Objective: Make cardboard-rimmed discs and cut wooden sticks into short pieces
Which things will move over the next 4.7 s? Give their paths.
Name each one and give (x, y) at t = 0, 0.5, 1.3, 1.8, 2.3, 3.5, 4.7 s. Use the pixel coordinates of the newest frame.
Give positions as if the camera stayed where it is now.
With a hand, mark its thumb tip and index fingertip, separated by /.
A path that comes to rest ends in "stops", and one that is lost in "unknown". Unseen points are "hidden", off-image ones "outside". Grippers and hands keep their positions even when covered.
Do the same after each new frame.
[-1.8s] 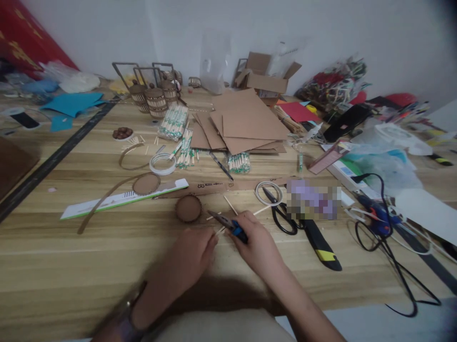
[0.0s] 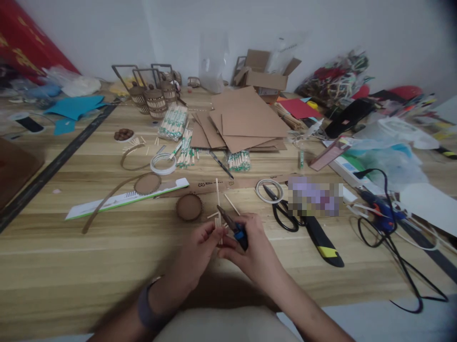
blue-handled pliers: (238, 231) (255, 253) (244, 249) (242, 249) (244, 251) (237, 231) (233, 234)
thin wooden stick: (218, 207) (227, 215) (237, 225) (237, 224) (238, 226) hidden (226, 243)
bunch of short wooden stick pieces: (217, 224) (220, 235) (228, 245) (226, 244) (228, 245) hidden (224, 232)
left hand: (228, 226)/(229, 236) (228, 237)/(230, 246) (239, 247)/(237, 264) (234, 246)/(231, 260) (233, 245)/(234, 260) unknown
right hand: (224, 246)/(229, 226) (257, 275)/(251, 270) (251, 272)/(243, 265) (243, 265)/(242, 267) (246, 267)/(241, 268) (233, 231)/(234, 233) (236, 244)/(222, 228)

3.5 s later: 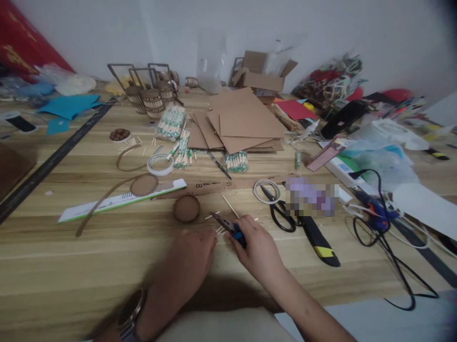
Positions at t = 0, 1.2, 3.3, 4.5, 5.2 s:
blue-handled pliers: (235, 232) (231, 235) (246, 252) (244, 248) (241, 246)
thin wooden stick: hidden (224, 245) (235, 238) (236, 235) (235, 231)
bunch of short wooden stick pieces: hidden (222, 233) (227, 245) (226, 242) (225, 238)
right hand: (231, 232)/(232, 234) (234, 245)/(220, 230) (248, 273)/(240, 265) (238, 261)/(239, 262) (234, 260)/(236, 262)

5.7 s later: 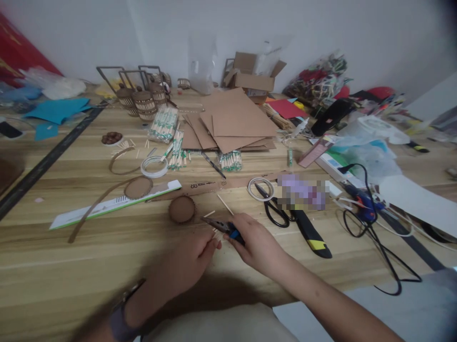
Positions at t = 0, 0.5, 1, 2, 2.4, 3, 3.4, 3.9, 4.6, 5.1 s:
blue-handled pliers: (231, 231) (230, 228) (224, 228) (229, 227) (233, 218) (230, 203) (234, 210) (250, 199) (243, 210) (238, 217)
thin wooden stick: (229, 211) (229, 211) (229, 211) (229, 211) (229, 211) (229, 211) (229, 211) (241, 207) (203, 194) (200, 194)
bunch of short wooden stick pieces: (216, 236) (214, 234) (212, 232) (215, 228) (188, 220) hidden hidden hidden hidden hidden
right hand: (230, 234)/(227, 233) (224, 235)/(226, 236) (221, 235)/(216, 228) (215, 247)/(212, 206) (227, 228)/(218, 204) (230, 215)/(226, 197) (240, 219)/(234, 205) (242, 206)/(236, 195) (221, 221)/(232, 197) (222, 226)/(227, 204)

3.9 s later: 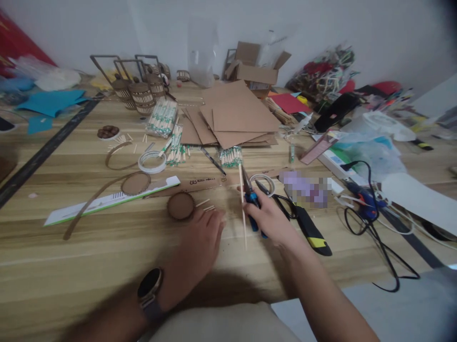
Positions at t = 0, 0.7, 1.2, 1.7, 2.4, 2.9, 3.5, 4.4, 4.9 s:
blue-handled pliers: (251, 197) (243, 208) (238, 215) (241, 218) (242, 219) (228, 235) (253, 241) (242, 242) (243, 244)
thin wooden stick: (243, 206) (202, 192) (199, 191) (205, 191) (207, 191) (213, 187) (226, 199) (234, 212) (239, 211)
left hand: (220, 221)/(225, 218) (218, 206)/(221, 215) (222, 208)/(224, 218) (228, 212)/(228, 213) (225, 212)/(224, 216) (229, 214)/(230, 218) (225, 228)/(226, 239) (230, 244)/(230, 255) (232, 245)/(229, 262)
right hand: (242, 203)/(236, 192) (221, 219)/(232, 195) (222, 224)/(227, 201) (223, 220)/(229, 201) (221, 225)/(232, 204) (221, 241)/(216, 238) (265, 266)/(246, 252) (257, 271)/(236, 255) (257, 271)/(240, 259)

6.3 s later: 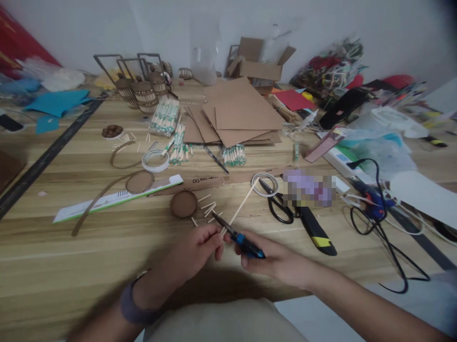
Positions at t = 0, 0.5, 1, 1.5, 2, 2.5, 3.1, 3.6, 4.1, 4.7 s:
blue-handled pliers: (240, 240) (254, 249) (242, 220) (244, 212) (237, 225) (236, 221) (231, 222) (260, 247) (246, 242) (246, 241)
thin wooden stick: (240, 208) (229, 186) (263, 211) (252, 206) (247, 210) (238, 211) (221, 199) (227, 213) (238, 220) (239, 220)
bunch of short wooden stick pieces: (222, 233) (211, 221) (215, 224) (220, 227) (224, 230) (226, 231) (223, 229) (220, 227) (229, 237) (229, 237)
left hand: (224, 234)/(220, 253) (213, 224)/(217, 237) (210, 235)/(220, 235) (214, 226)/(217, 237) (229, 229)/(226, 243) (237, 234)/(228, 247) (229, 224)/(229, 226) (227, 232)/(229, 235) (239, 244)/(238, 254) (240, 245)/(237, 256)
right hand: (242, 265)/(228, 250) (250, 258)/(247, 254) (241, 222)/(240, 224) (235, 215)/(239, 220) (239, 234)/(223, 219) (233, 228)/(222, 217) (219, 232)/(223, 213) (258, 263)/(253, 257) (246, 263)/(240, 257) (247, 263)/(238, 255)

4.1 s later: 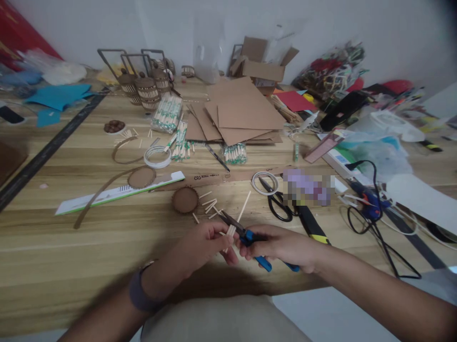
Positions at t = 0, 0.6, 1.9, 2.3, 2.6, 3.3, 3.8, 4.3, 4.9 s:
blue-handled pliers: (247, 237) (247, 236) (245, 237) (246, 238) (242, 237) (244, 217) (239, 217) (235, 210) (235, 221)
thin wooden stick: (240, 216) (241, 215) (242, 218) (243, 218) (246, 216) (243, 200) (258, 203) (254, 201) (224, 234)
bunch of short wooden stick pieces: (231, 232) (231, 231) (230, 230) (231, 231) (224, 228) (223, 221) hidden hidden (222, 221)
left hand: (240, 238)/(239, 248) (241, 239)/(239, 250) (235, 231)/(234, 249) (232, 233)/(229, 250) (227, 229)/(223, 245) (223, 224)/(221, 238) (216, 226)/(222, 230) (215, 223)/(217, 230) (230, 222)/(227, 234)
right hand: (247, 256)/(241, 251) (248, 256)/(239, 249) (247, 256)/(235, 247) (244, 257)/(239, 249) (238, 254)/(230, 244) (242, 221)/(238, 213) (235, 218)/(235, 216) (233, 214)/(235, 215) (235, 227)/(226, 214)

